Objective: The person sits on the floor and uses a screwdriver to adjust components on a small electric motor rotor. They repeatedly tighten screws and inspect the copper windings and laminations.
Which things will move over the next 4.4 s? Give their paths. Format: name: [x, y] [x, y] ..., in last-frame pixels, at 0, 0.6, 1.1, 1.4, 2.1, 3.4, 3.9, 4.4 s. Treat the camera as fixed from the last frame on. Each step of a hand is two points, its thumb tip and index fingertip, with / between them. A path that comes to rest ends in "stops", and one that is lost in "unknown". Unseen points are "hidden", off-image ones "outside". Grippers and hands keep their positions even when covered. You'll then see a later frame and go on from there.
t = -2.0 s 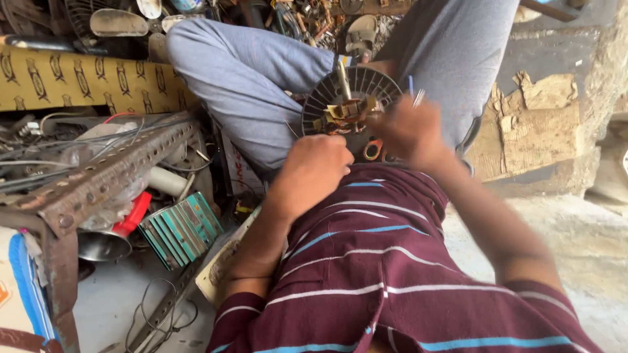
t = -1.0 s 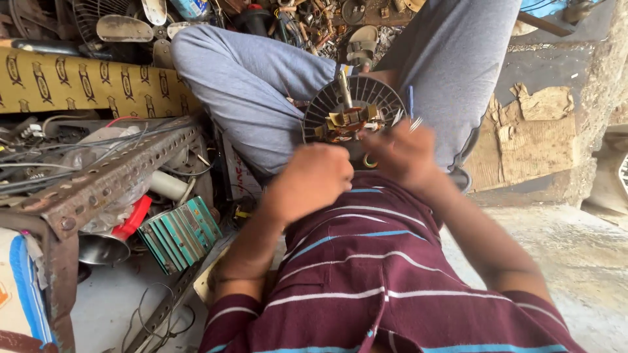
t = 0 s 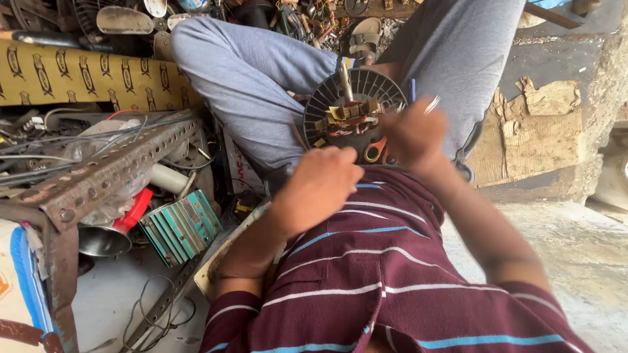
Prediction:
left hand: [358, 180]/[347, 179] [381, 34]/[368, 24] [380, 11]/[362, 9] [391, 24]/[375, 12] [387, 119]/[374, 116] [342, 63]/[335, 63] [340, 63]/[329, 62] [351, 64]/[339, 52]
right hand: [378, 127]/[371, 115] [367, 91]/[376, 80] [354, 69]/[356, 66] [357, 81]/[354, 71] [364, 86]/[362, 79] [383, 88]/[370, 71] [373, 88]/[352, 85] [352, 93]/[347, 89]

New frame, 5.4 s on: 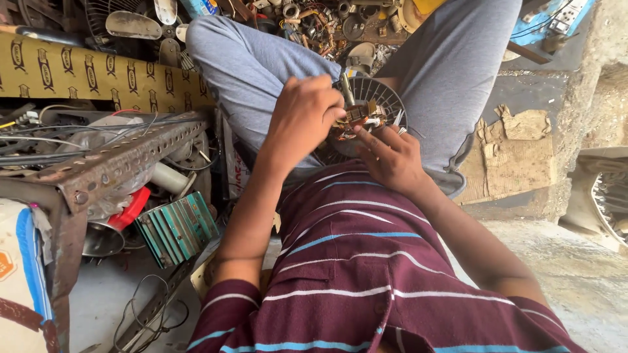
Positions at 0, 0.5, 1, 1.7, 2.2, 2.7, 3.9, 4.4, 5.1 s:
left hand: [344, 116]/[336, 114] [368, 22]/[359, 23] [359, 178]/[350, 170] [371, 54]/[362, 59] [347, 125]/[335, 126] [378, 32]/[377, 30] [378, 114]/[370, 115] [348, 107]/[336, 107] [375, 164]/[367, 161]
right hand: [361, 151]/[356, 135] [351, 82]/[351, 76] [372, 132]/[367, 120] [360, 73]/[358, 65] [364, 156]/[359, 136] [362, 72]/[360, 61] [365, 87]/[363, 80] [363, 153]/[359, 131] [373, 97]/[371, 89]

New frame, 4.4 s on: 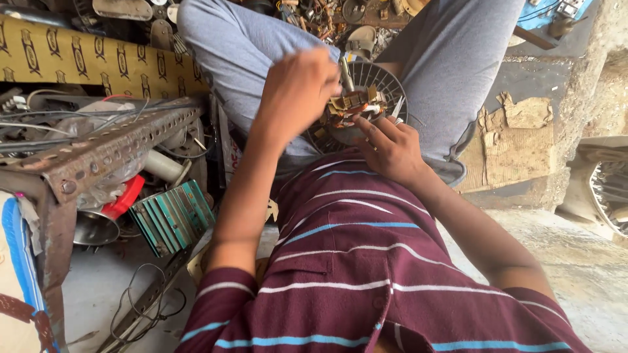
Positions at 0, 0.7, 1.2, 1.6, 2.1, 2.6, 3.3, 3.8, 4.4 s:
left hand: [342, 94]/[330, 93] [369, 152]/[361, 150] [344, 75]/[336, 69] [376, 3]/[368, 7] [344, 126]/[336, 131] outside [344, 117]/[336, 123] unknown
right hand: [357, 141]/[354, 118] [368, 82]/[366, 74] [358, 150]/[353, 123] [357, 61]/[348, 46] [365, 141]/[358, 125] [367, 63]/[378, 50] [365, 146]/[359, 128] [358, 66]/[353, 53] [369, 144]/[360, 124]

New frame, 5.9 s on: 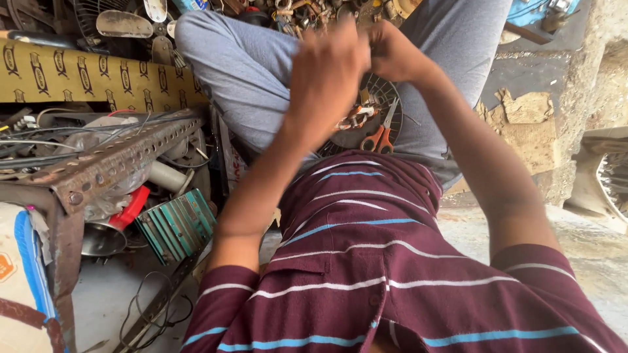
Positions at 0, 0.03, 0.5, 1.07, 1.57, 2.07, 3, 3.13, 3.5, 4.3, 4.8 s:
left hand: [359, 61]/[352, 61] [359, 85]/[352, 84] [328, 115]/[320, 121] [360, 36]/[353, 39] [336, 122]/[327, 122] unknown
right hand: [350, 67]/[340, 60] [353, 69]/[342, 64] [358, 143]/[351, 126] [351, 67]/[343, 57] [356, 141]/[349, 124] [348, 68]/[347, 54] [359, 85]/[369, 73] [343, 68]/[339, 52] [374, 81]/[376, 74] [361, 139]/[359, 124] [356, 61]/[356, 59]

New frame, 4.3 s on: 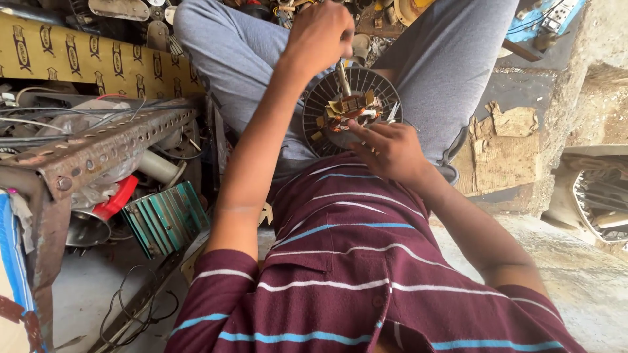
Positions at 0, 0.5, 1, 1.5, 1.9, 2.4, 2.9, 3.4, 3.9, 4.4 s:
left hand: [346, 46]/[339, 43] [371, 26]/[361, 28] outside/[357, 7] [353, 177]/[345, 177] [340, 92]/[335, 88] [332, 56]/[326, 51] [344, 114]/[339, 112] [342, 116]/[342, 110] [346, 122]/[341, 110] [341, 119]/[343, 105]
right hand: [359, 143]/[359, 128] [359, 65]/[359, 62] [347, 73]/[347, 70] [374, 96]/[372, 93] [352, 152]/[351, 123] [386, 119]/[387, 114] [376, 97]/[362, 92] [363, 119]/[376, 92] [355, 124]/[366, 96] [349, 125]/[366, 95]

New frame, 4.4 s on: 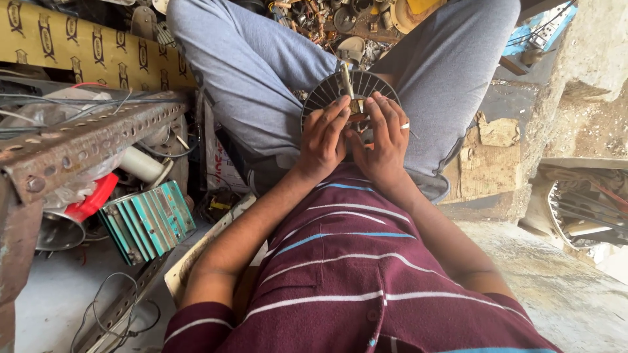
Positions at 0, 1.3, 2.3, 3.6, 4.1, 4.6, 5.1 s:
small motor core with copper windings and shaft: [355, 111] [372, 118] stops
left hand: [342, 126]/[347, 112] [384, 87]/[366, 90] [339, 90]/[337, 77] [340, 92]/[330, 90] [338, 52]/[335, 49] [375, 86]/[368, 87] [331, 96]/[322, 108]
right hand: [350, 132]/[370, 103] [369, 84]/[367, 78] [352, 157]/[354, 133] [357, 152]/[358, 127] [359, 158]/[361, 134] [367, 82]/[361, 75] [355, 156]/[354, 135]

